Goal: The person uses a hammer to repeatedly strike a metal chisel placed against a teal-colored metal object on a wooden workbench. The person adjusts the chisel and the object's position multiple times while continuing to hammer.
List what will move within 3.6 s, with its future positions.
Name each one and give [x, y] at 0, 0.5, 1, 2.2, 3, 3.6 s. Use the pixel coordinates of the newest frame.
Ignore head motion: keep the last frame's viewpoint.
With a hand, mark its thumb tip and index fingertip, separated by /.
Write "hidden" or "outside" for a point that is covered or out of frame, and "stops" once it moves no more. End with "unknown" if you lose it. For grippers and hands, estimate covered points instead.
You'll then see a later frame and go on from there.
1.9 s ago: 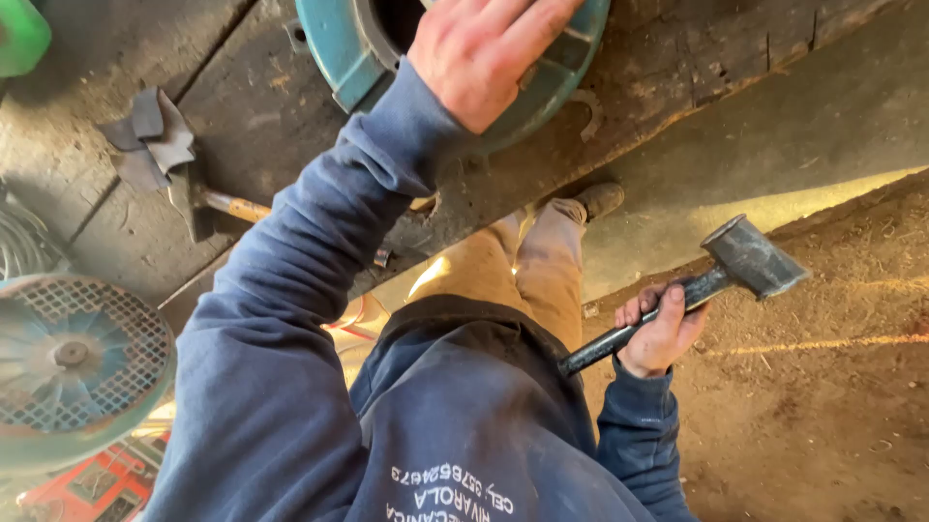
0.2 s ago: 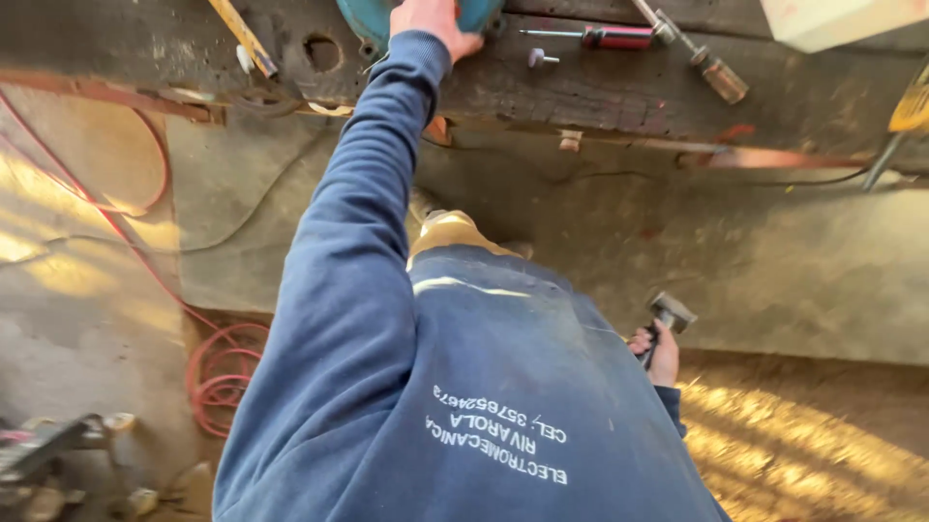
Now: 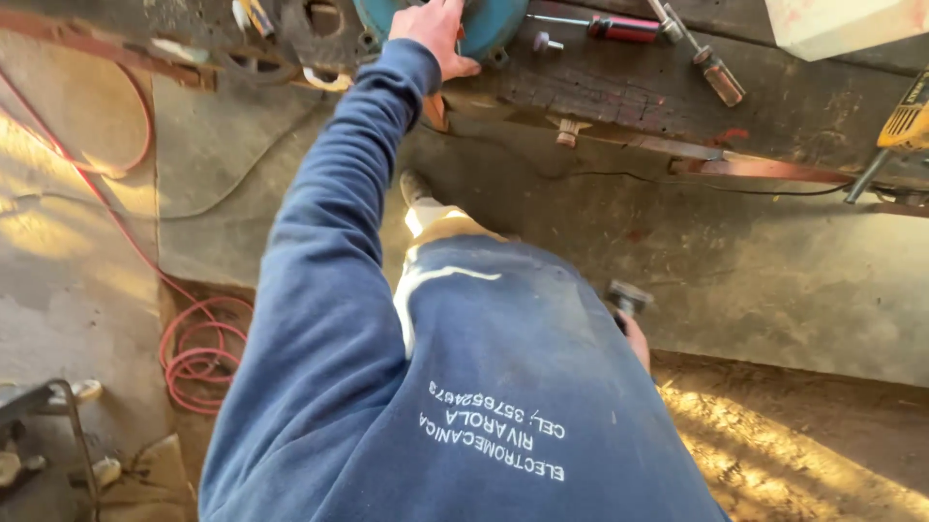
short sledgehammer with black handle: [626, 304] [560, 287] [498, 231] [470, 268] [538, 318] [563, 289]
orange-handled metal chisel: hidden [448, 191] [356, 151] [395, 233] [415, 203] [482, 263]
round teal metal housing: [440, 17] [413, 32] stops
left hand: [476, 63]/[456, 19] [450, 199]/[456, 167] [356, 162]/[368, 161] [390, 255]/[408, 252] [413, 227]/[425, 218] [485, 280]/[503, 271]
right hand: [618, 323]/[617, 313] [566, 287]/[557, 288] [490, 234]/[486, 249] [440, 277]/[465, 286] [537, 324]/[535, 313] [548, 303]/[552, 292]

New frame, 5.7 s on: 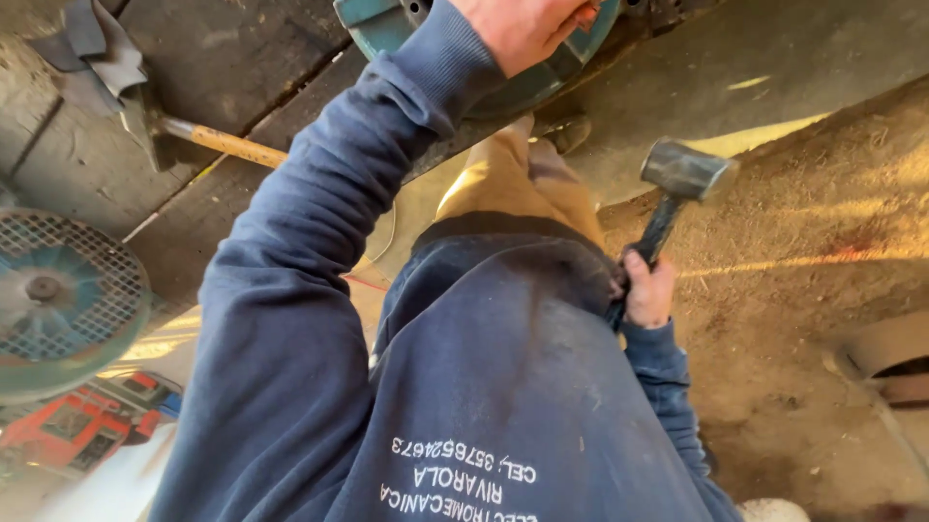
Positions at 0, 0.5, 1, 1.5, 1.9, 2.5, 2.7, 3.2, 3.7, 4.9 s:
short sledgehammer with black handle: [666, 215] [685, 206] [774, 183] [627, 164] [690, 150] [649, 186] [653, 195] [715, 196] [845, 206] [735, 207]
round teal metal housing: hidden hidden [438, 20] outside outside outside outside outside outside outside
right hand: [632, 256]/[627, 262] [645, 248]/[643, 249] [723, 238]/[695, 212] [587, 213]/[547, 206] [641, 205]/[591, 198] [627, 231]/[563, 216] [603, 242]/[548, 235] [662, 249]/[603, 237] [762, 251]/[694, 233] [690, 258]/[626, 249]

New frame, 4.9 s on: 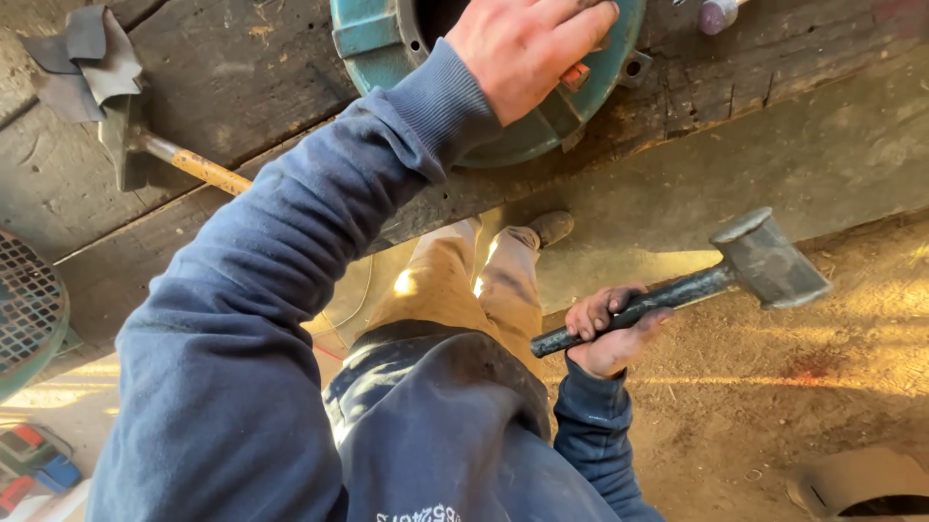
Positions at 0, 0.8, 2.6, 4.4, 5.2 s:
short sledgehammer with black handle: [714, 280] [697, 256] [615, 217] [725, 201] [628, 233]
orange-handled metal chisel: [540, 51] [516, 36] hidden [479, 39] [488, 21]
round teal metal housing: [488, 32] [480, 7] hidden [437, 27] [441, 21]
right hand: [675, 320]/[617, 308] [652, 286]/[618, 265] [589, 256]/[561, 251] [696, 250]/[640, 256] [623, 270]/[582, 251]

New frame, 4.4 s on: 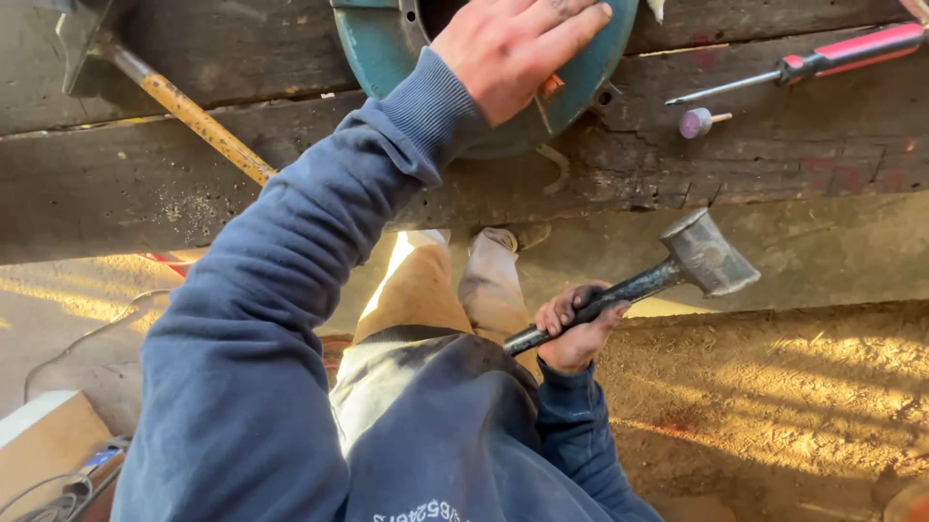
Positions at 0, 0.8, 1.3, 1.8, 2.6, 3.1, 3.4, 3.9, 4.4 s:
short sledgehammer with black handle: [665, 274] [575, 278] [689, 323] [672, 236] [762, 153] [759, 160] [749, 159] [734, 174] [593, 155]
orange-handled metal chisel: [520, 61] [533, 47] [485, 8] outside hidden hidden hidden outside outside
round teal metal housing: [483, 32] [488, 27] outside outside outside outside outside outside outside
left hand: [549, 60]/[593, 7] [554, 46]/outside [603, 70]/[629, 28] outside outside outside outside outside outside
right hand: [632, 309]/[581, 301] [564, 310]/[529, 283] [677, 354]/[653, 359] [663, 280]/[633, 288] [743, 203]/[722, 222] [734, 206]/[712, 230] [731, 208]/[702, 225] [701, 219]/[652, 219] [567, 205]/[528, 197]

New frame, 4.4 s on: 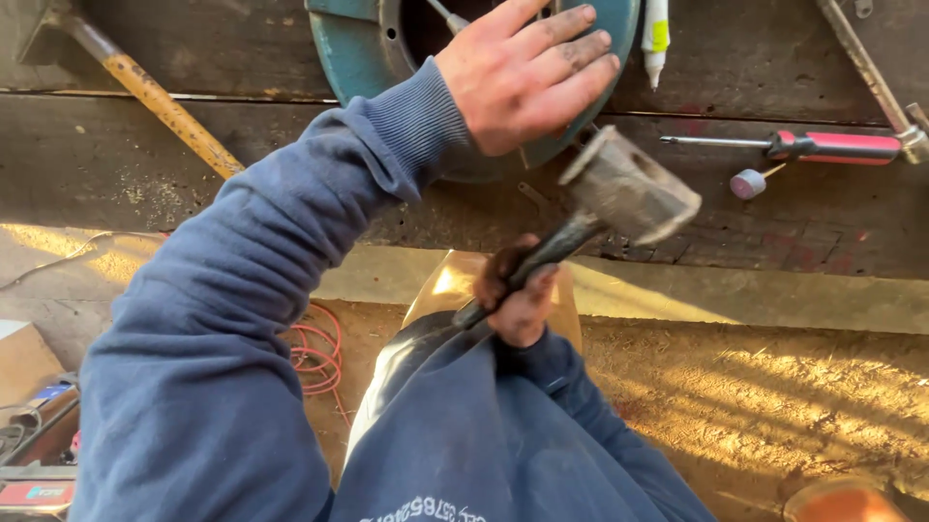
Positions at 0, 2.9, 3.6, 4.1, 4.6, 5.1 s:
short sledgehammer with black handle: [581, 228] [662, 271] [737, 293] [528, 194] [655, 270] [555, 268]
orange-handled metal chisel: [493, 55] hidden hidden hidden hidden [313, 109]
round teal metal housing: [473, 41] hidden hidden [450, 15] outside [281, 5]
right hand: [552, 272]/[516, 254] [628, 312]/[567, 296] [689, 334]/[626, 315] [507, 257]/[471, 234] [627, 306]/[580, 305] [557, 322]/[566, 329]

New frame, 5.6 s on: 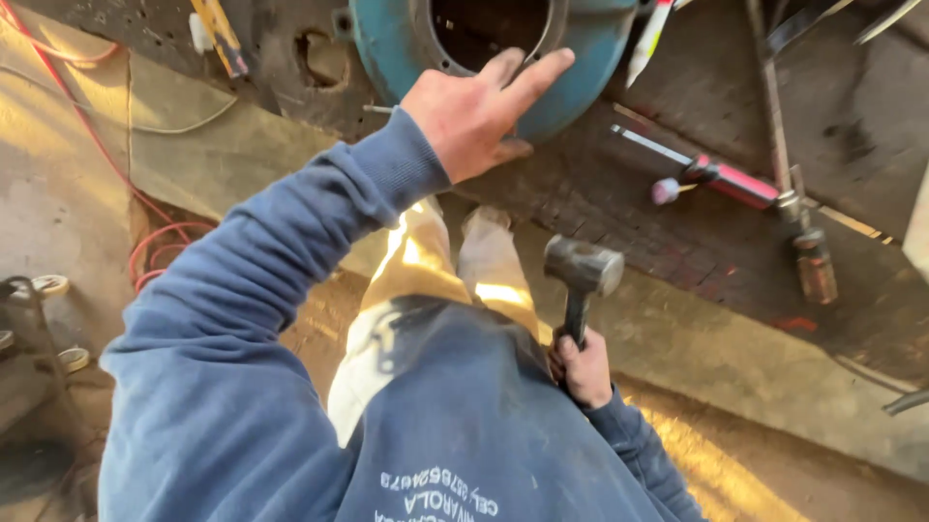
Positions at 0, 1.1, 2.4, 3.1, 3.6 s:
short sledgehammer with black handle: [578, 296] [605, 324] [628, 235] [638, 271] [642, 271]
orange-handled metal chisel: [414, 116] [412, 74] [521, 260] [584, 184] [590, 182]
round teal metal housing: [491, 29] [585, 76] [574, 126] [602, 155] [598, 159]
left hand: [515, 157]/[557, 58] [456, 93]/[460, 106] [550, 300]/[559, 271] [588, 250]/[594, 232] [593, 244]/[600, 233]
right hand: [565, 345]/[558, 353] [585, 333]/[577, 319] [606, 265]/[571, 263] [613, 300]/[579, 289] [618, 305]/[577, 293]

